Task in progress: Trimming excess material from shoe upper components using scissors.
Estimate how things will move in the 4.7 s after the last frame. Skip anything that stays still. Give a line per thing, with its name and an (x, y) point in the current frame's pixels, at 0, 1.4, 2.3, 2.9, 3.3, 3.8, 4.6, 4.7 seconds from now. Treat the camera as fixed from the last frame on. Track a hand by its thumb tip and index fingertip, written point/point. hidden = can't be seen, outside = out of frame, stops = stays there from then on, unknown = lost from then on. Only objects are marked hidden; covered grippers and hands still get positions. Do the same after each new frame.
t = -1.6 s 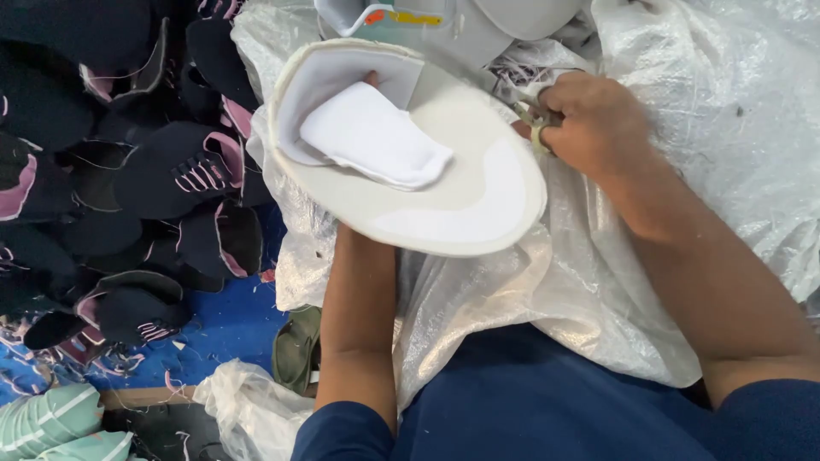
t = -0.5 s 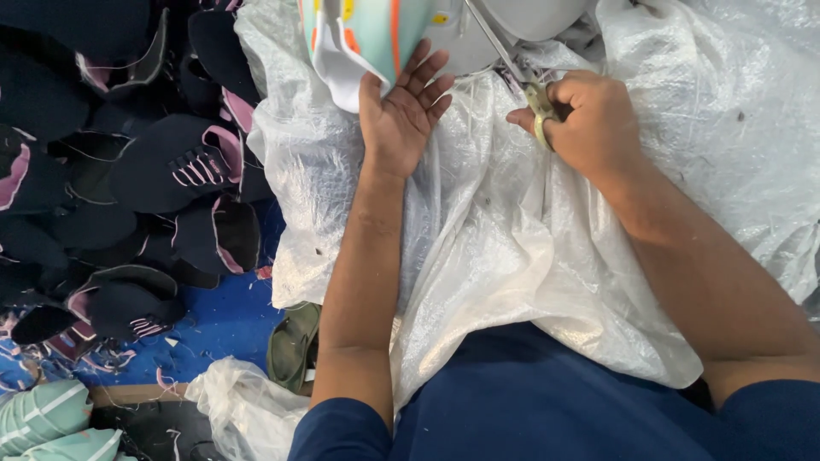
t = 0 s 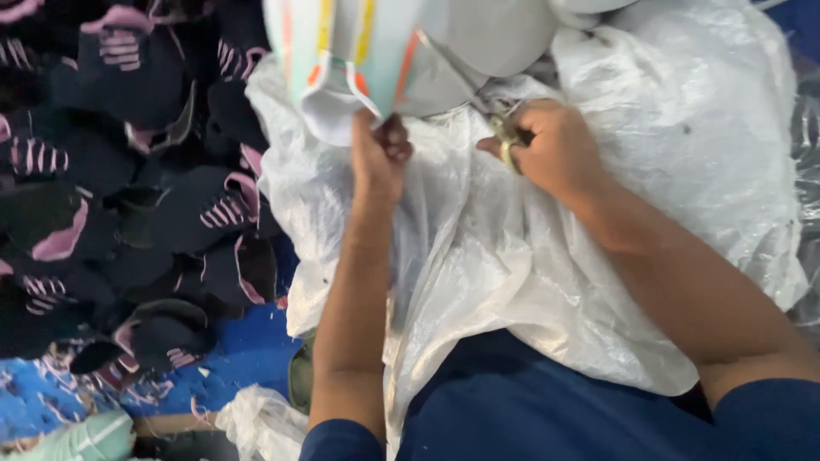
metal scissors with yellowish handles: (487, 108) (514, 71) (519, 77) (510, 93) (509, 90) (523, 157) (540, 216) (547, 218)
white and mint shoe upper: (433, 77) (411, 39) (450, 196) (458, 187) (446, 195) (438, 198) (446, 194) (447, 193)
left hand: (366, 100)/(383, 114) (437, 85)/(405, 38) (457, 194)/(445, 149) (482, 248)/(476, 199) (482, 200)/(486, 196) (423, 162)/(415, 164) (443, 153)/(428, 161) (441, 153)/(427, 160)
right hand: (481, 149)/(513, 137) (499, 119)/(519, 128) (503, 123)/(521, 121) (500, 136)/(523, 132) (502, 134)/(529, 128) (527, 210)/(560, 167) (557, 258)/(609, 238) (561, 257)/(613, 236)

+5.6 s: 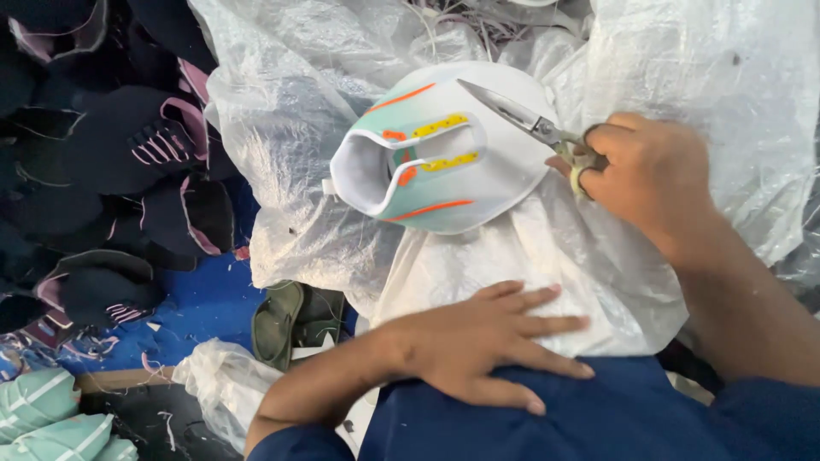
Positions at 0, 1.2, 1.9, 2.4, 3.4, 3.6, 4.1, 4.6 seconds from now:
metal scissors with yellowish handles: (545, 132) (595, 152) (540, 190) (541, 185) (591, 153) (602, 134) (609, 142) (587, 151)
white and mint shoe upper: (442, 147) (460, 150) (459, 148) (459, 149) (457, 138) (460, 147) (448, 166) (457, 159)
left hand: (538, 379)/(572, 342) (464, 133)/(468, 128) (461, 133)/(466, 111) (459, 135)/(465, 110) (444, 91)/(432, 70) (438, 114)/(405, 62) (463, 258)/(468, 224) (501, 160)/(467, 133)
right hand: (556, 166)/(598, 159) (585, 209)/(596, 192) (569, 239)/(597, 224) (563, 231)/(591, 221) (582, 205)/(592, 205) (585, 189)/(598, 192) (587, 198)/(605, 191) (589, 203)/(621, 208)

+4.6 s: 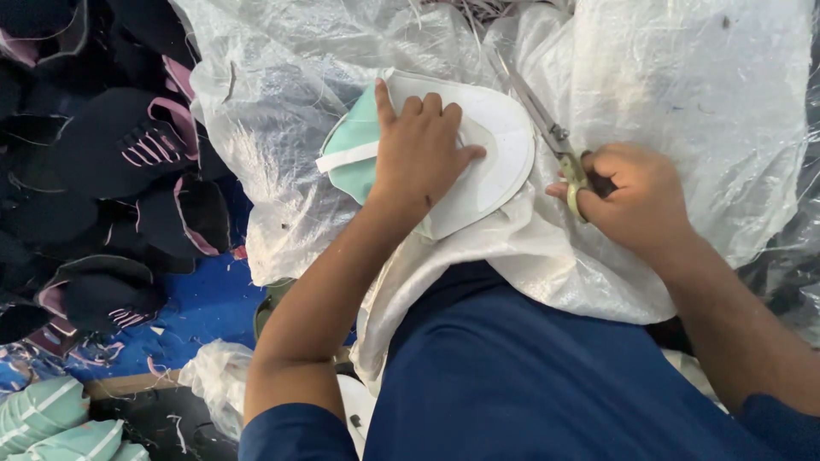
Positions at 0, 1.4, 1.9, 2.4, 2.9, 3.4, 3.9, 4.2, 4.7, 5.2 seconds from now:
metal scissors with yellowish handles: (557, 137) (516, 175) (546, 130) outside outside outside (424, 108) (420, 109) (421, 117) (421, 93)
white and mint shoe upper: (433, 154) (432, 159) (428, 156) (438, 162) (315, 29) (199, 52) (239, 81) (270, 72) (259, 62) (289, 67)
left hand: (475, 152)/(440, 127) (441, 113)/(428, 119) (326, 150)/(267, 122) (357, 171)/(330, 134) (351, 110)/(339, 80) (269, 127)/(246, 100) (115, 143)/(146, 81) (153, 135)/(183, 73) (150, 143)/(173, 70) (295, 143)/(287, 109)
right hand: (563, 189)/(594, 192) (546, 215)/(574, 201) (556, 179)/(603, 169) outside outside (492, 35)/(517, 17) (462, 173)/(459, 103) (447, 166)/(467, 130) (456, 189)/(458, 123) (436, 154)/(467, 119)

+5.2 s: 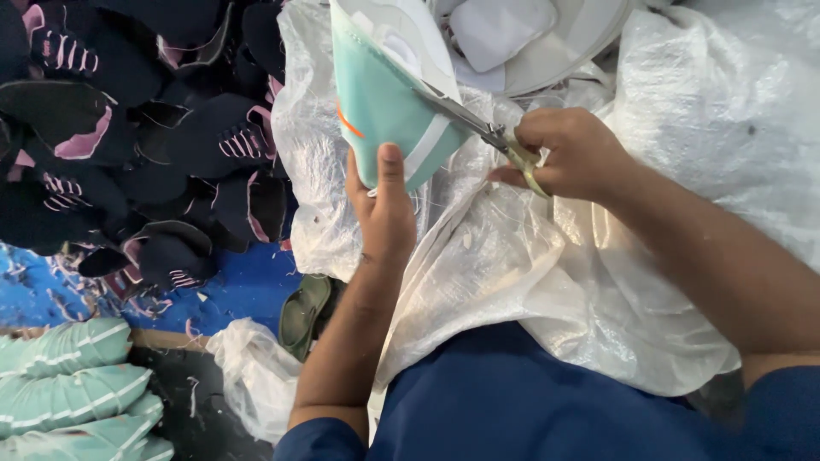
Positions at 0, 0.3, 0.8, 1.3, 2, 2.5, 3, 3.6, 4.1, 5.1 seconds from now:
metal scissors with yellowish handles: (495, 136) (482, 145) (515, 130) (528, 149) (549, 107) (519, 139) (522, 141) (571, 89) (580, 88) (516, 149)
white and mint shoe upper: (397, 96) (366, 118) (406, 117) (445, 69) (429, 57) (398, 58) (424, 66) (520, 123) (520, 161) (390, 153)
left hand: (388, 151)/(386, 127) (423, 174)/(413, 157) (446, 186)/(444, 176) (445, 136)/(455, 129) (375, 114)/(417, 90) (368, 111)/(388, 121) (375, 110)/(401, 116) (467, 159)/(488, 166) (490, 177)/(486, 163) (438, 185)/(452, 166)
right hand: (497, 187)/(530, 163) (491, 183)/(527, 158) (516, 170)/(557, 151) (526, 213)/(536, 164) (530, 155)/(556, 151) (536, 169)/(561, 157) (533, 174)/(562, 163) (550, 149)/(550, 151) (548, 147)/(551, 138) (543, 188)/(550, 185)

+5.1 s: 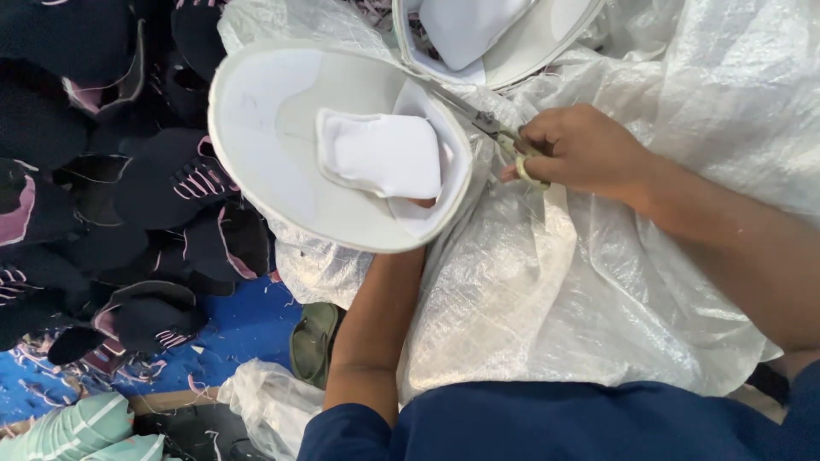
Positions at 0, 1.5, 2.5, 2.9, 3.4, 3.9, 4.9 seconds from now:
metal scissors with yellowish handles: (487, 124) (496, 112) (498, 129) (491, 130) (494, 94) (549, 73) (566, 86)
white and mint shoe upper: (343, 147) (418, 188) (408, 202) (424, 188) (416, 162) (393, 116) (428, 123)
left hand: (405, 176)/(416, 150) (336, 166)/(372, 115) (400, 153)/(377, 95) (379, 185)/(367, 145) (364, 196)/(358, 158) (363, 196)/(362, 161) (381, 138)/(389, 109)
right hand: (525, 165)/(532, 160) (524, 152)/(540, 142) (521, 171)/(544, 126) (534, 166)/(539, 134) (529, 142)/(539, 132) (532, 108)/(547, 107) (536, 119)/(561, 86)

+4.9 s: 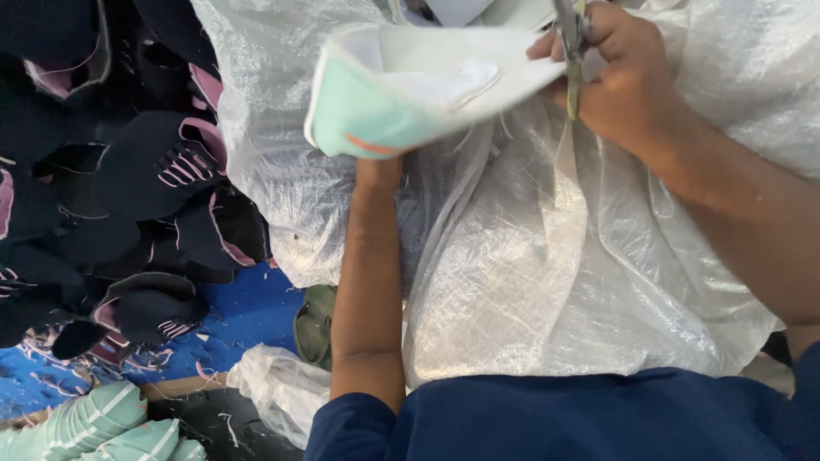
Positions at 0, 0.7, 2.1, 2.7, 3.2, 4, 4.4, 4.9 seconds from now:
metal scissors with yellowish handles: (571, 38) (652, 25) (787, 51) (673, 10) (518, 56) (638, 20) (664, 21) (633, 20)
white and mint shoe upper: (416, 90) (526, 29) outside hidden hidden hidden hidden hidden
white and mint shoe upper: (468, 10) (468, 10) (468, 10) outside outside (429, 60) (459, 31) (513, 33)
left hand: (367, 108)/(376, 73) (373, 93)/(375, 35) outside outside (229, 111)/(231, 46) (466, 167)/(470, 136) (457, 156)/(466, 122) (508, 89)/(447, 17)
right hand: (537, 80)/(565, 39) outside outside/(736, 14) (659, 9)/(605, 54) (503, 119)/(493, 126) (603, 26)/(600, 15) (619, 27)/(601, 12) (566, 58)/(587, 46)

